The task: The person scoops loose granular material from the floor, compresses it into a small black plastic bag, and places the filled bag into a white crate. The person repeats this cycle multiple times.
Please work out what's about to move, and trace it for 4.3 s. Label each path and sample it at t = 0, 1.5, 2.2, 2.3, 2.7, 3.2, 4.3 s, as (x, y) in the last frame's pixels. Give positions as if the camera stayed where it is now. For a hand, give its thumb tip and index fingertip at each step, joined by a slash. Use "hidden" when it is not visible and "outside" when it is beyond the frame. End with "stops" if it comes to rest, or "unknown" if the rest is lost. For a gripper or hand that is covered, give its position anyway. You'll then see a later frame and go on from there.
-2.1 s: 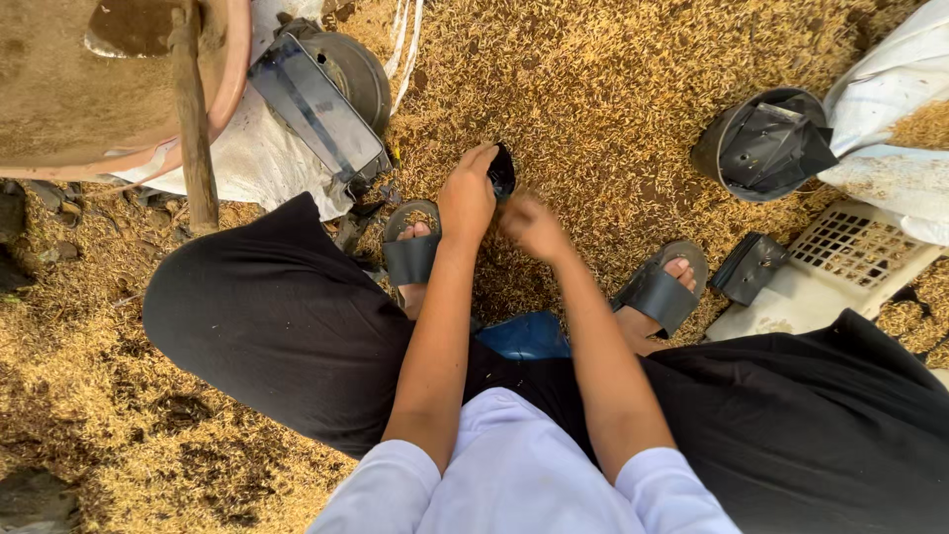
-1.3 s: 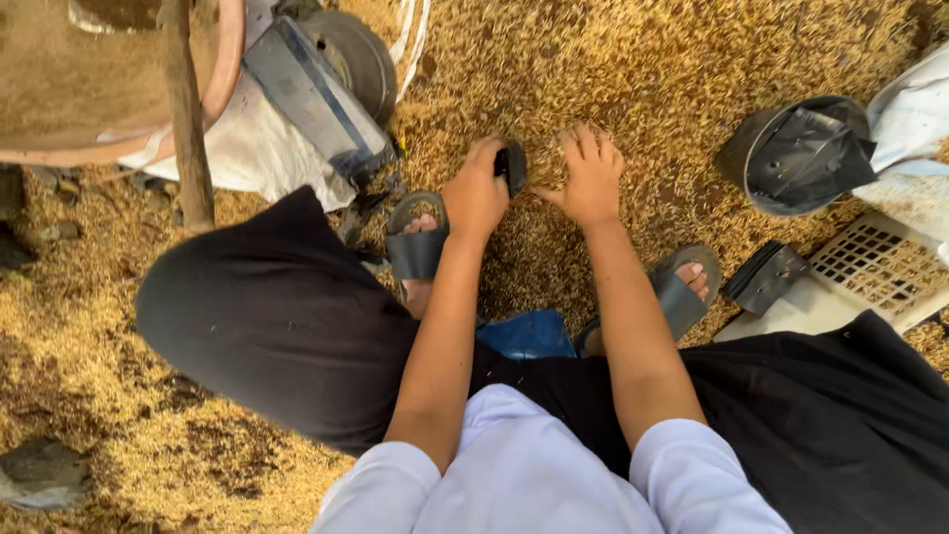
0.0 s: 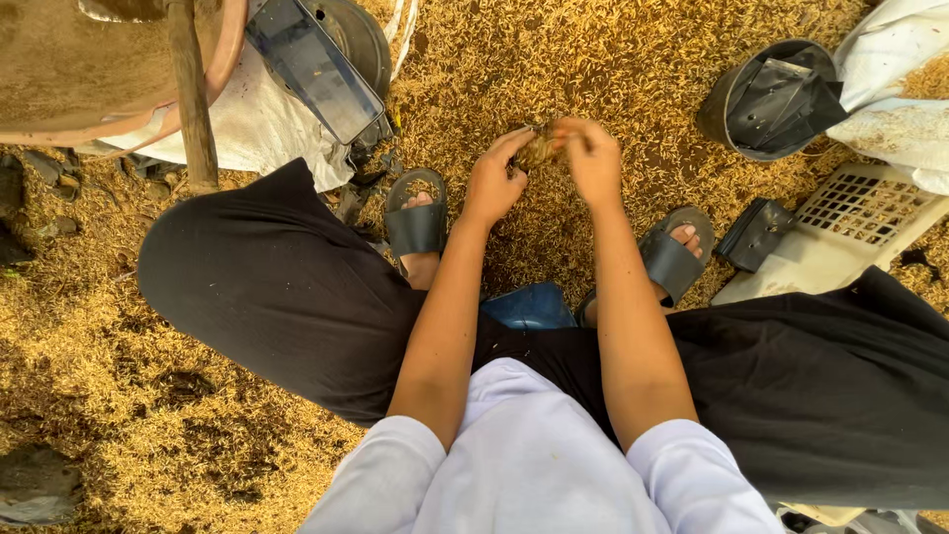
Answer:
small black plastic bag: (535, 153) (506, 149) (531, 174) (535, 175) (529, 173) (527, 187) (534, 181)
left hand: (517, 172)/(532, 129) (499, 161)/(493, 132) (524, 163)/(513, 147) (525, 171)/(515, 160) (519, 150)/(524, 129) (534, 151)/(532, 147) (531, 159)/(527, 173)
right hand: (559, 137)/(553, 124) (521, 127)/(515, 117) (557, 184)/(559, 163) (551, 176)/(556, 156) (528, 201)/(551, 159) (531, 225)/(536, 166) (527, 219)/(527, 171)

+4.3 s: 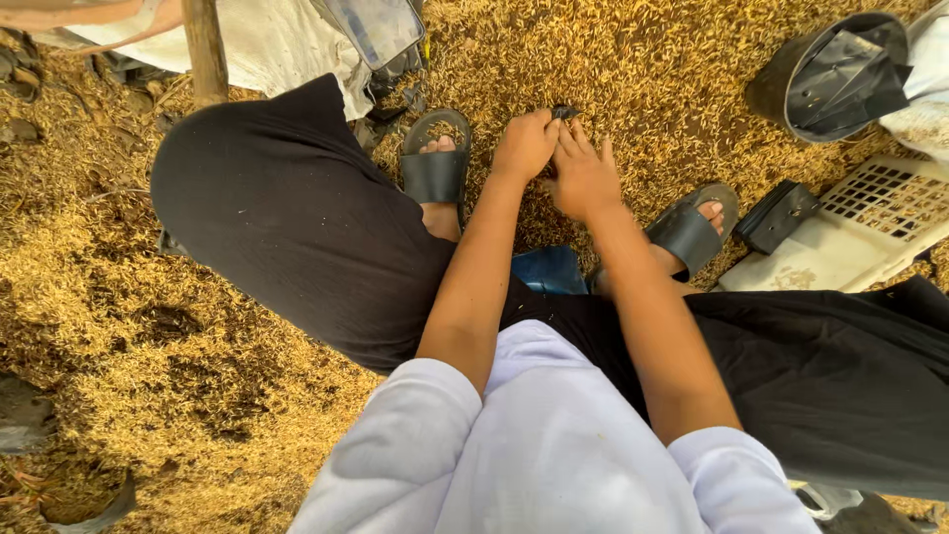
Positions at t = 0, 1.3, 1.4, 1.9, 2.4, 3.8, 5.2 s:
small black plastic bag: (558, 136) (550, 144) (549, 139) (545, 149) (530, 150) (546, 140) (538, 175)
left hand: (559, 111)/(550, 126) (555, 95)/(540, 101) (551, 94)/(540, 106) (560, 118)/(560, 111) (537, 123)/(515, 132) (542, 132)/(529, 109) (526, 184)/(526, 168)
right hand: (546, 177)/(552, 124) (551, 149)/(587, 126) (539, 163)/(573, 125) (521, 184)/(552, 130) (512, 191)/(531, 137) (562, 144)/(570, 127) (533, 179)/(537, 174)

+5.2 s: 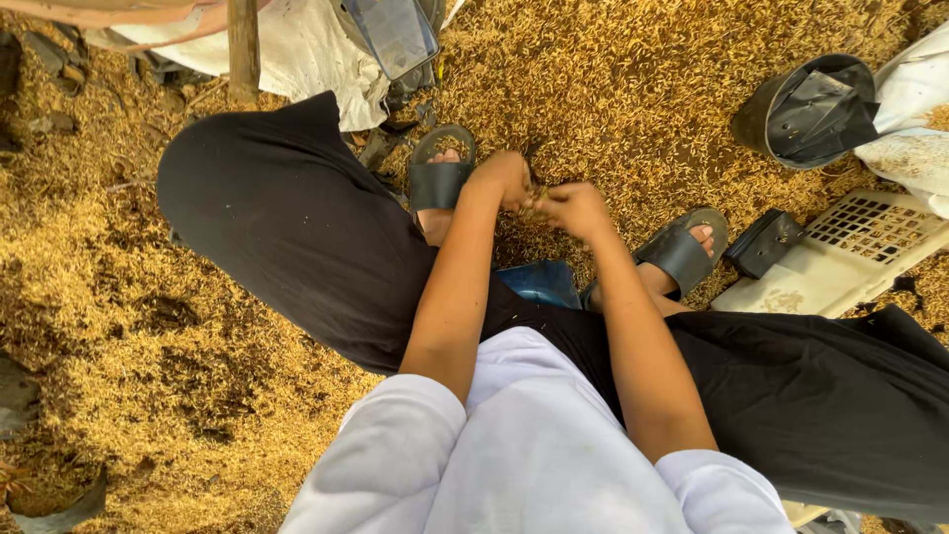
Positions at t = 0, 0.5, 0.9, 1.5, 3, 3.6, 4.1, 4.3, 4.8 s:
small black plastic bag: (538, 199) (554, 157) (524, 165) (538, 176) (544, 173) (530, 179) (544, 160) (558, 159) (540, 169)
left hand: (527, 206)/(528, 192) (535, 144)/(546, 125) (516, 148)/(517, 140) (549, 143)/(541, 152) (552, 136)/(551, 135) (533, 154)/(518, 166) (545, 130)/(539, 136) (554, 125)/(555, 117) (542, 131)/(547, 133)
right hand: (533, 201)/(538, 197) (569, 168)/(581, 145) (526, 189)/(548, 128) (532, 210)/(540, 159) (527, 210)/(553, 154) (522, 218)/(534, 163) (526, 196)/(541, 148) (550, 166)/(578, 158) (524, 201)/(565, 156)

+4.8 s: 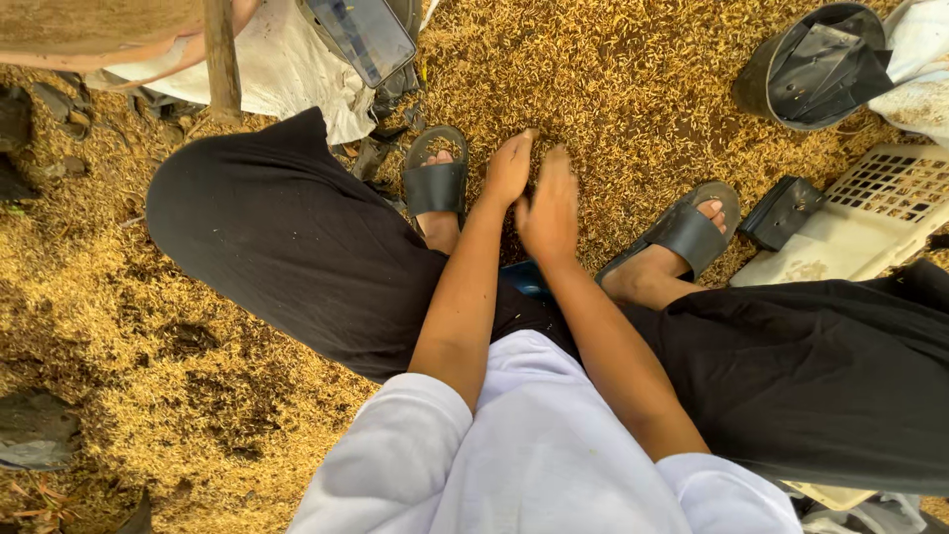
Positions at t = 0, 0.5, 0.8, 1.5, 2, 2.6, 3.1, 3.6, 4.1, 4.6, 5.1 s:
small black plastic bag: (537, 160) (539, 181) (527, 167) (528, 178) (533, 42) (859, 418) (814, 423) (859, 445) (859, 445) (859, 445) hidden
small black plastic bag: hidden hidden hidden hidden hidden hidden hidden hidden hidden (799, 67) (726, 3)
left hand: (534, 122)/(542, 123) (562, 143)/(558, 141) (527, 125)/(524, 149) (531, 141)/(518, 139) (484, 14)/outside (465, 20)/(487, 18) (449, 59)/(463, 68) (474, 107)/(462, 86) (489, 143)/(464, 110) (534, 126)/(521, 98) (651, 64)/(645, 67)
right hand: (524, 194)/(561, 144) (522, 221)/(556, 163) (514, 218)/(534, 162) (540, 150)/(547, 142) (547, 55)/(552, 47) (876, 429)/(862, 427) (820, 438)/(828, 443) (854, 392)/(889, 397) (756, 88)/(805, 62) (807, 49)/(828, 37) outside

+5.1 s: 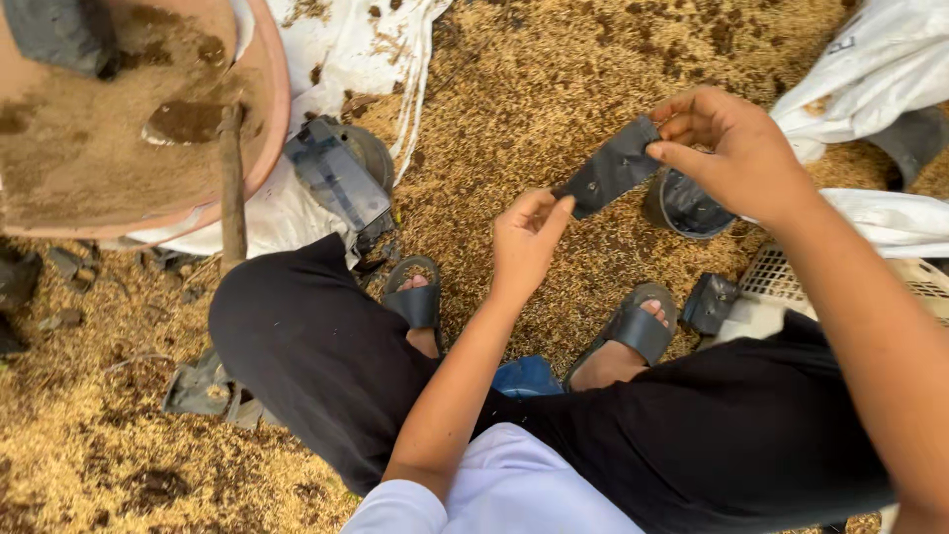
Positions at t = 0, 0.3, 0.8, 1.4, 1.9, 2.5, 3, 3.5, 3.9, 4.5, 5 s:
small black plastic bag: (609, 168) (543, 196) (531, 200) (554, 186) (557, 184) (551, 202) (551, 216) (544, 215) (581, 216) (564, 221) (556, 221)
left hand: (569, 207)/(567, 208) (540, 194)/(540, 195) (531, 202)/(533, 201) (533, 208)/(532, 198) (525, 210)/(530, 185) (525, 213)/(534, 182) (538, 208)/(533, 179) (527, 196)/(528, 175) (557, 222)/(542, 183) (540, 211)/(545, 180) (547, 215)/(525, 168)
right hand: (652, 153)/(659, 116) (544, 220)/(558, 189) (553, 206)/(548, 202) (563, 211)/(568, 200) (586, 202)/(599, 198) (566, 210)/(579, 191) (571, 204)/(592, 217) (568, 205)/(597, 196) (578, 209)/(598, 186) (591, 216)/(599, 215) (576, 216)/(578, 195)

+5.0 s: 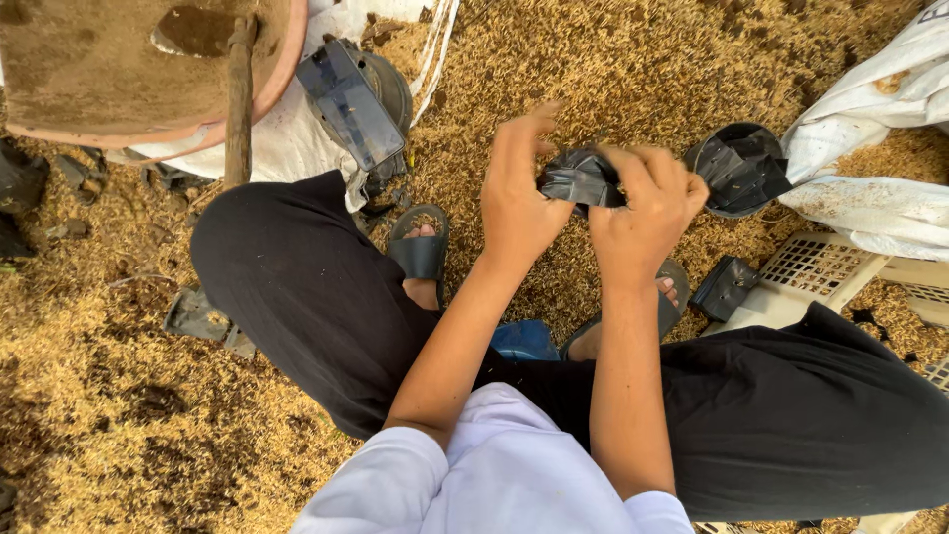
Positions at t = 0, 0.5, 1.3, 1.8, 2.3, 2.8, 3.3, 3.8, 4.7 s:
small black plastic bag: (581, 178) (586, 185) (567, 185) (520, 185) (490, 189) (431, 187) (452, 189) (499, 198) (529, 217)
left hand: (572, 171)/(556, 114) (570, 176)/(570, 160) (563, 203)/(579, 199) (502, 199)/(519, 193) (477, 204)/(484, 176) (437, 196)/(432, 184) (436, 195)/(438, 177) (480, 208)/(488, 179) (523, 226)/(527, 196)
right hand: (604, 175)/(610, 152) (593, 175)/(605, 149) (586, 197)/(597, 171) (551, 265)/(581, 281) (480, 262)/(480, 251) (546, 126)/(596, 97) (517, 184)/(538, 159) (530, 221)/(526, 210) (551, 194)/(533, 199)

